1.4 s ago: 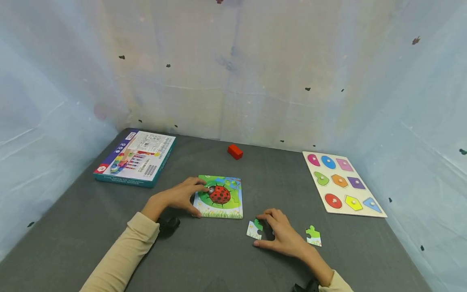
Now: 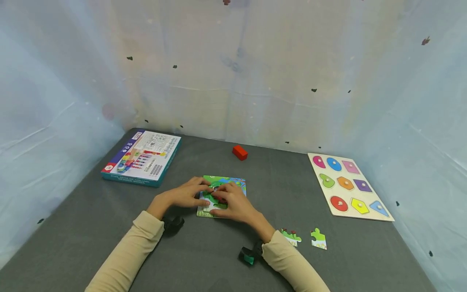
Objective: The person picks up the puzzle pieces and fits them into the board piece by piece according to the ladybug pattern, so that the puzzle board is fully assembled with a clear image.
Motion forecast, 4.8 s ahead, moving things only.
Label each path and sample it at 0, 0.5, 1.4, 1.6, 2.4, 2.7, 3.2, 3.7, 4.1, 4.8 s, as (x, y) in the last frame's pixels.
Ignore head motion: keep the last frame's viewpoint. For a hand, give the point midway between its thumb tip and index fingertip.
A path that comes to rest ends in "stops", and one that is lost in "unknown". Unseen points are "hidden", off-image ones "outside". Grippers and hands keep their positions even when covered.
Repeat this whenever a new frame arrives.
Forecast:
green puzzle piece with red marks: (291, 237) (291, 237) (291, 237) (291, 237) (291, 237) (291, 237) (290, 234) (269, 221) (235, 206) (223, 206)
right hand: (208, 205) (206, 205) (207, 204) (207, 204) (236, 199) (269, 217) (281, 236) (261, 222) (227, 209) (215, 209)

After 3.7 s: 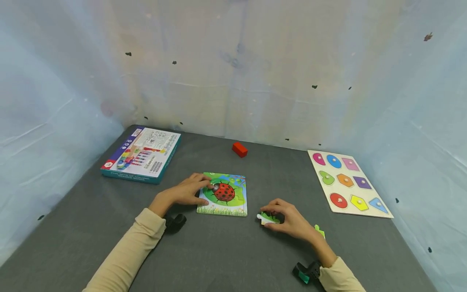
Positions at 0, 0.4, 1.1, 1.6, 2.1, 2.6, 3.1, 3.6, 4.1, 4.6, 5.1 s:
green puzzle piece with red marks: (269, 218) (235, 203) (223, 204) stops
light green and white puzzle piece: (320, 232) (320, 232) (320, 232) (320, 232) (320, 232) (320, 232) (320, 232) (320, 232) (318, 235) (317, 234) (293, 219)
left hand: (208, 198) (208, 198) (212, 198) (212, 198) (212, 197) (214, 196) (217, 195) stops
right hand: (260, 219) (226, 206) (215, 206) (224, 190) (225, 191) (224, 191) (239, 183) (285, 205) (310, 230) (315, 235) (289, 220)

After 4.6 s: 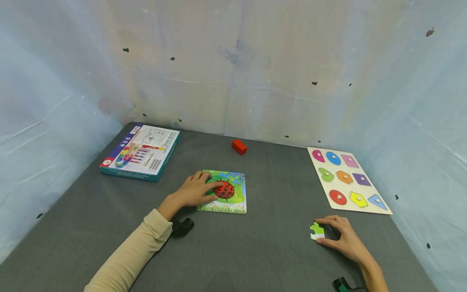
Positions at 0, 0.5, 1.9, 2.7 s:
light green and white puzzle piece: (317, 231) (292, 217) (237, 202) hidden
right hand: (314, 232) (289, 218) (232, 204) unknown

